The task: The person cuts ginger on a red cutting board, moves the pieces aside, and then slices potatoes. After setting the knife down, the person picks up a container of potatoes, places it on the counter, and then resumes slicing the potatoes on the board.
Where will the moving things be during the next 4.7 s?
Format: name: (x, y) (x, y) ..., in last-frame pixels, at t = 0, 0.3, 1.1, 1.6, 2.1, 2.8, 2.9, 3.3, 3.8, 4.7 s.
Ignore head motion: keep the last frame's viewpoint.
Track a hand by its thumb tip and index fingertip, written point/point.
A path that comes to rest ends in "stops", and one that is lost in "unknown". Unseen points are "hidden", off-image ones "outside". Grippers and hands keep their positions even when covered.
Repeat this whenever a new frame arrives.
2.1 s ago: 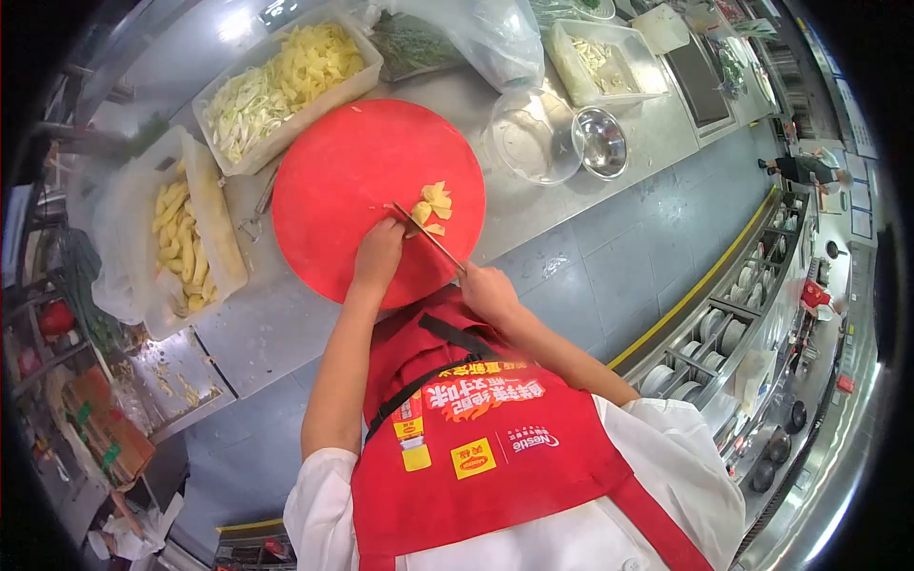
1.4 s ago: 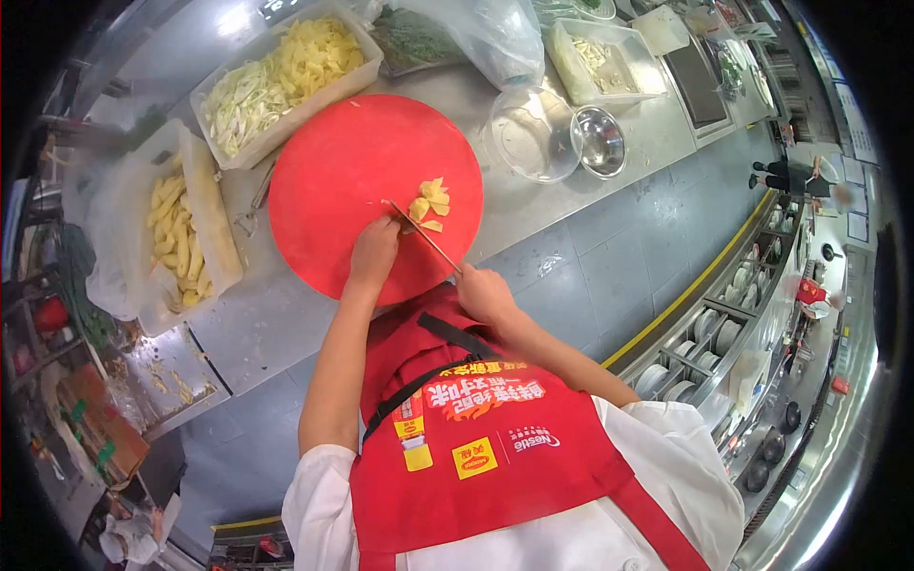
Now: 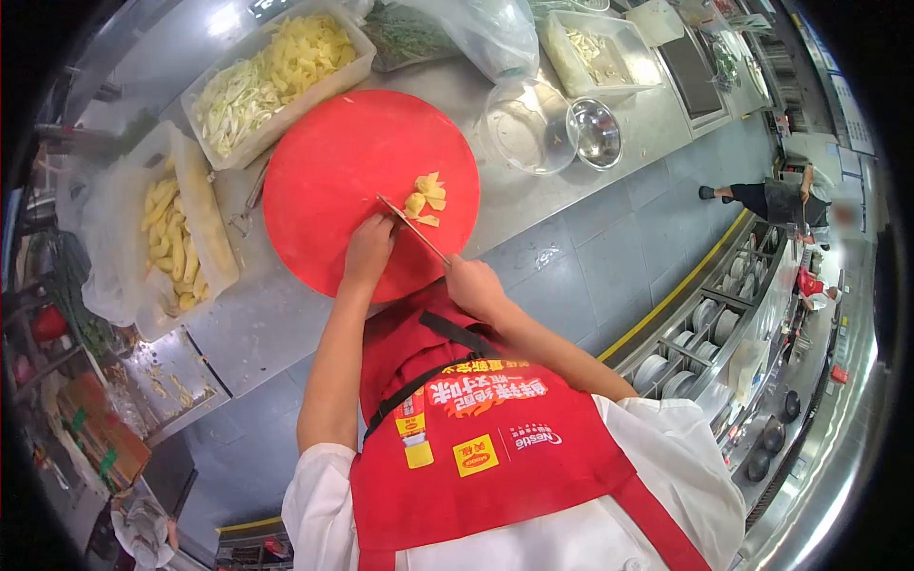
steel cleaver: (411, 226) (411, 227) (404, 225) (402, 224) (404, 223) (395, 212) (393, 212) (391, 211) (427, 186) (469, 183)
small peeled ginger chunk: (397, 221) (396, 218) (394, 222) (392, 222) (391, 223) (392, 224) (392, 224) (390, 224) (394, 216) (379, 211)
left hand: (395, 232)/(398, 223) (394, 231)/(394, 225) (391, 235)/(393, 224) (386, 241)/(391, 224) (385, 244)/(390, 226) (384, 239)/(389, 222) (385, 236)/(389, 221) (383, 240)/(387, 223) (401, 223)/(392, 209) (382, 210)/(382, 208)
right hand: (447, 268)/(454, 271) (445, 266)/(452, 269) (440, 267)/(445, 268) (438, 264)/(445, 267) (438, 263)/(447, 266) (432, 252)/(437, 252) (431, 251)/(438, 250) (426, 252)/(435, 253) (457, 236)/(457, 234) (488, 235)/(484, 240)

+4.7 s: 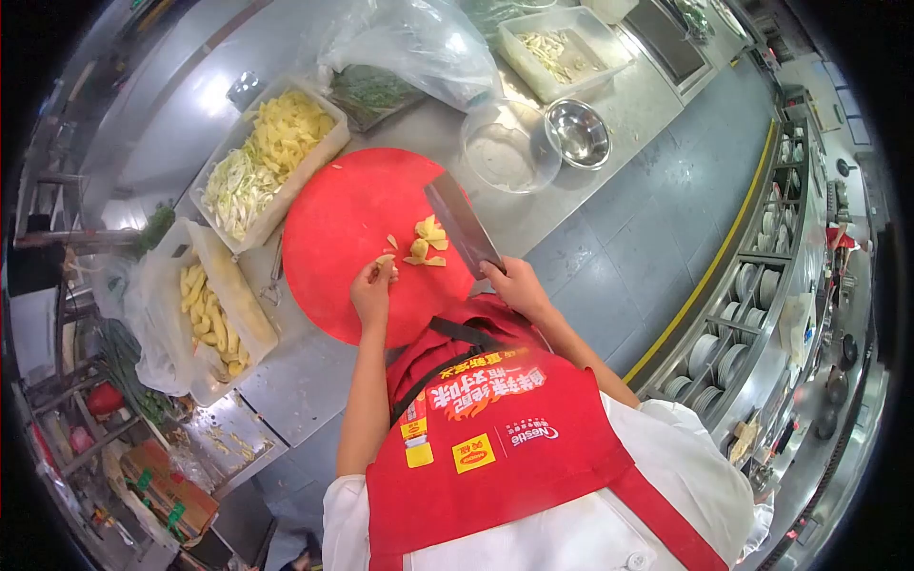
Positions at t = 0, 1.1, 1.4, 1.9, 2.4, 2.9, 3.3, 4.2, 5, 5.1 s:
steel cleaver: (458, 221) (448, 219) (450, 220) (458, 218) (470, 228) (409, 261) (416, 267) (413, 278) stops
stubby peeled ginger chunk: (418, 248) (418, 248) (418, 248) (418, 248) (412, 246) (350, 292) (400, 280) stops
left hand: (389, 262)/(389, 259) (388, 277)/(391, 272) (388, 280)/(391, 275) (398, 256)/(391, 244) (416, 250)/(402, 242) (357, 296)/(343, 286) (402, 287)/(390, 272) (395, 280)/(396, 279) stops
right hand: (485, 266)/(486, 270) (476, 261)/(484, 273) (477, 261)/(483, 272) (483, 259)/(490, 273) (494, 275)/(493, 277) (443, 285)/(448, 280) (454, 296)/(460, 294) (450, 308)/(451, 300) stops

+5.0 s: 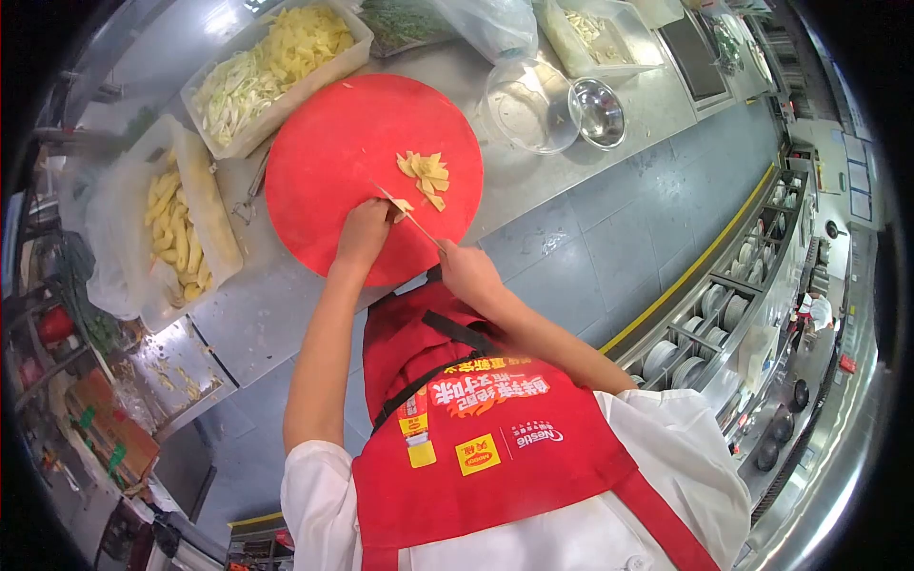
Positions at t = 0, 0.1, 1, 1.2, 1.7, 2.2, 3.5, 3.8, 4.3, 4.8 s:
steel cleaver: (408, 216) (407, 213) (404, 212) (405, 216) (430, 206) (428, 216) (415, 217) stops
left hand: (391, 214)/(389, 212) (388, 215)/(386, 213) (390, 217)/(387, 212) (389, 220)/(387, 212) (398, 220)/(390, 214) (406, 228)/(406, 219) (400, 225)/(400, 224) stops
right hand: (442, 253)/(443, 246) (442, 253)/(444, 247) (442, 255)/(442, 249) (441, 254)/(442, 249) (463, 251)/(462, 249) (460, 257)/(458, 252) (451, 262)/(448, 252) (451, 263)/(449, 253) stops

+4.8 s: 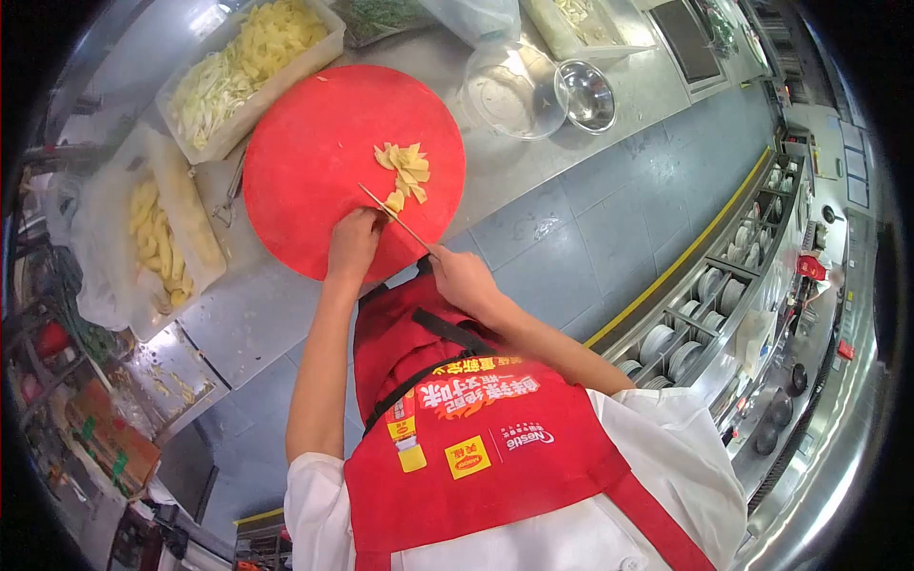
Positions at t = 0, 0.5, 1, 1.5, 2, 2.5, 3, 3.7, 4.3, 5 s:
steel cleaver: (394, 217) (393, 219) (391, 214) (383, 208) (391, 214) (391, 214) (374, 206) (445, 167) (421, 159) (332, 136)
pile of ginger slices: (406, 168) (406, 168) (406, 168) (406, 168) (406, 168) (406, 168) (406, 168) (406, 168) (394, 162) (325, 137)
left hand: (378, 225)/(376, 220) (375, 225)/(375, 218) (381, 225)/(381, 215) (380, 228)/(379, 216) (379, 227)/(379, 218) (380, 225)/(380, 217) (377, 232)/(374, 222) (383, 216)/(370, 204) (394, 185)/(360, 169) (344, 143)/(314, 128)
right hand: (434, 260)/(433, 254) (433, 259)/(431, 252) (432, 258)/(431, 246) (420, 248)/(421, 241) (432, 257)/(430, 248) (432, 256)/(429, 247) (413, 245)/(414, 235) (469, 213)/(469, 227) (438, 196)/(451, 219) (377, 183)/(376, 208)

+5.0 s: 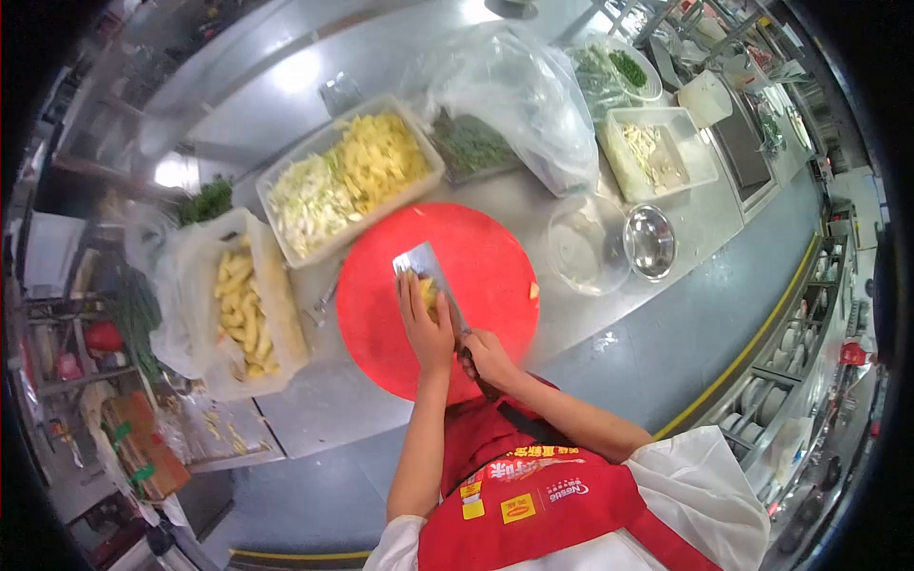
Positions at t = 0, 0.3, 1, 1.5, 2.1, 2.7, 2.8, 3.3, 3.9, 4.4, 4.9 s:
steel cleaver: (428, 281) (376, 157) (489, 264) (601, 307) (621, 363) (473, 318) (466, 322) (463, 342) (456, 340) (459, 341) (468, 336)
pile of ginger slices: (426, 291) (366, 158) (377, 163) hidden hidden hidden hidden hidden hidden hidden hidden
single ginger slice: (534, 291) (534, 291) (534, 291) (496, 247) (423, 171) hidden hidden hidden hidden hidden hidden
left hand: (441, 297)/(415, 277) (383, 167)/(371, 147) (381, 183)/(377, 168) (540, 294)/(541, 276) (438, 185)/(421, 172) (318, 411)/(319, 406) (278, 391)/(280, 385) (260, 298)/(251, 287) (249, 279)/(242, 270) (265, 245)/(254, 229) (242, 296)/(244, 290)
right hand: (464, 333)/(460, 352) (396, 201)/(393, 227) (502, 309)/(503, 314) (618, 370)/(631, 333) (614, 388)/(624, 356) (499, 373)/(503, 359) (487, 369)/(490, 366) (460, 397)/(465, 402) (458, 394)/(459, 394) (459, 398)/(474, 379) (470, 369)/(468, 376)

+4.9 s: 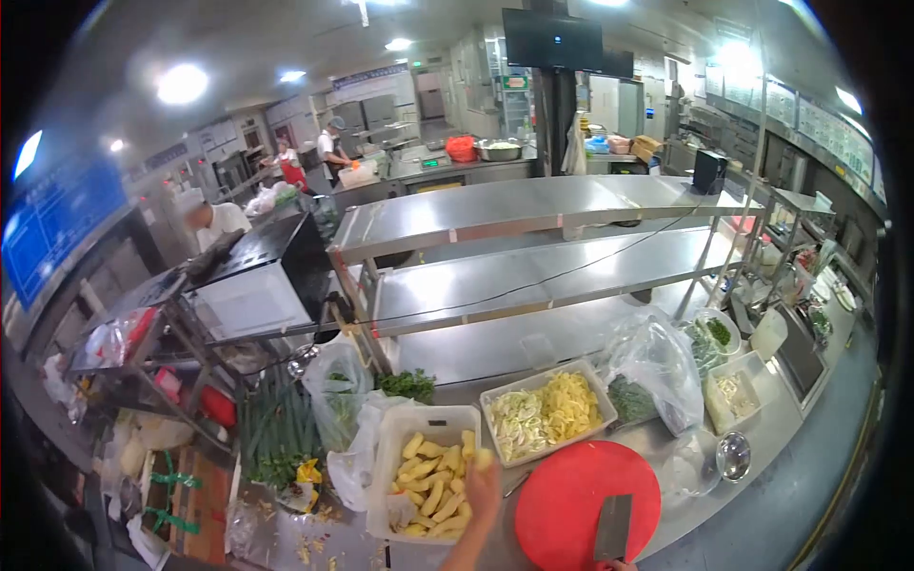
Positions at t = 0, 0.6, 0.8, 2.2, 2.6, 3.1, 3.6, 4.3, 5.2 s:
steel cleaver: (613, 528) (628, 516) (633, 514) (641, 521) (641, 519) (622, 509) (612, 511) (600, 508) (631, 518)
long peeled ginger piece: (484, 458) (586, 511) (593, 515) (612, 506) (606, 511) (607, 511) (606, 513) (599, 512) (596, 524)
left hand: (492, 463)/(484, 461) (587, 517)/(576, 510) (599, 520)/(588, 514) (617, 509)/(609, 500) (602, 530)/(605, 514) (603, 520)/(602, 516) (602, 517)/(601, 517) (595, 519)/(594, 514) (583, 538)/(579, 527)
right hand: (611, 550)/(604, 558) (642, 541)/(639, 543) (650, 539)/(649, 534) (655, 546)/(652, 551) (651, 546)/(649, 545) (637, 537)/(638, 537) (628, 542)/(631, 540) (616, 540)/(620, 535) (645, 535)/(641, 541)

